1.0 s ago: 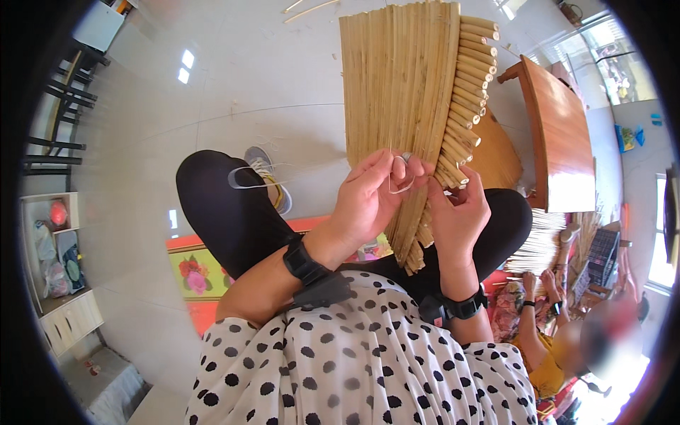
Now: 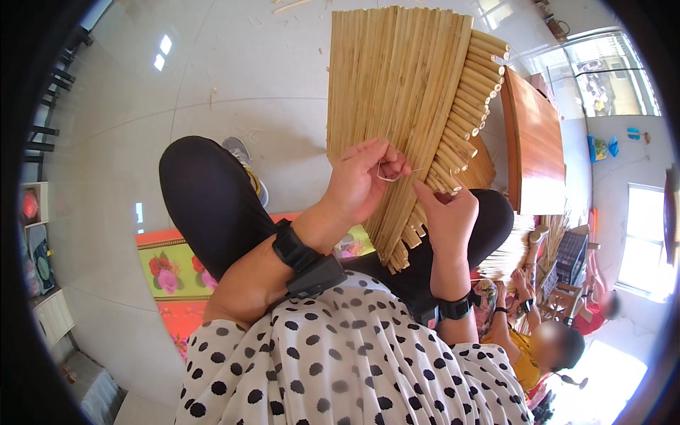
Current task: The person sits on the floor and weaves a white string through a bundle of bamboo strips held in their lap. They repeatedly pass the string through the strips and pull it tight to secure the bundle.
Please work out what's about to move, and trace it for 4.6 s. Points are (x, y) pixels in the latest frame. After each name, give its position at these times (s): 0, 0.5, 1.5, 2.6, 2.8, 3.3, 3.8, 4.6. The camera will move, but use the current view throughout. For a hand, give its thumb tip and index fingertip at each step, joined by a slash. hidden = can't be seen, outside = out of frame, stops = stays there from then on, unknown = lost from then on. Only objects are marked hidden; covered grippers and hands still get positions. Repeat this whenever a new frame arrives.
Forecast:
bundle of bamboo strips: (409, 112) (407, 112) (408, 111) (411, 109) (412, 111) (407, 105) (413, 109) (400, 100)
white string: (393, 178) (405, 163) (406, 180) (404, 168) (403, 168) (402, 165) (410, 170) (399, 184)
left hand: (379, 137)/(389, 161) (382, 136)/(389, 144) (396, 180)/(398, 200) (398, 184)/(395, 191) (391, 170)/(394, 178) (399, 171)/(396, 173) (402, 161)/(405, 179) (388, 148)/(402, 162)

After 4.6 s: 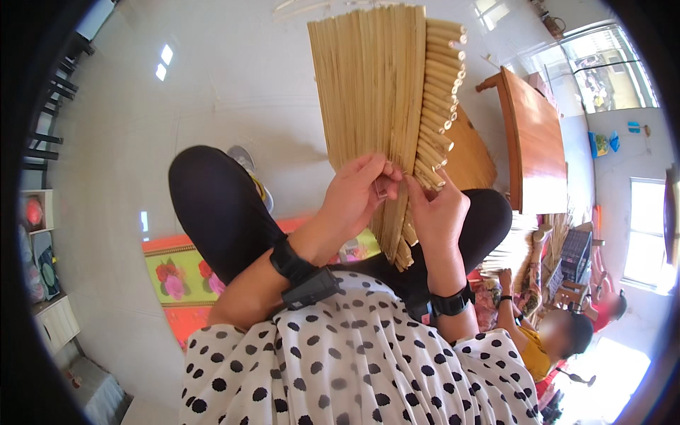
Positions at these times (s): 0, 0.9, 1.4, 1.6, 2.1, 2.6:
white string: (387, 187) (384, 170) (392, 170) (391, 171) (394, 172) hidden
left hand: (374, 153)/(389, 166) (359, 180)/(365, 175) (375, 175)/(374, 171) (375, 180)/(374, 175) (378, 183)/(380, 177) unknown

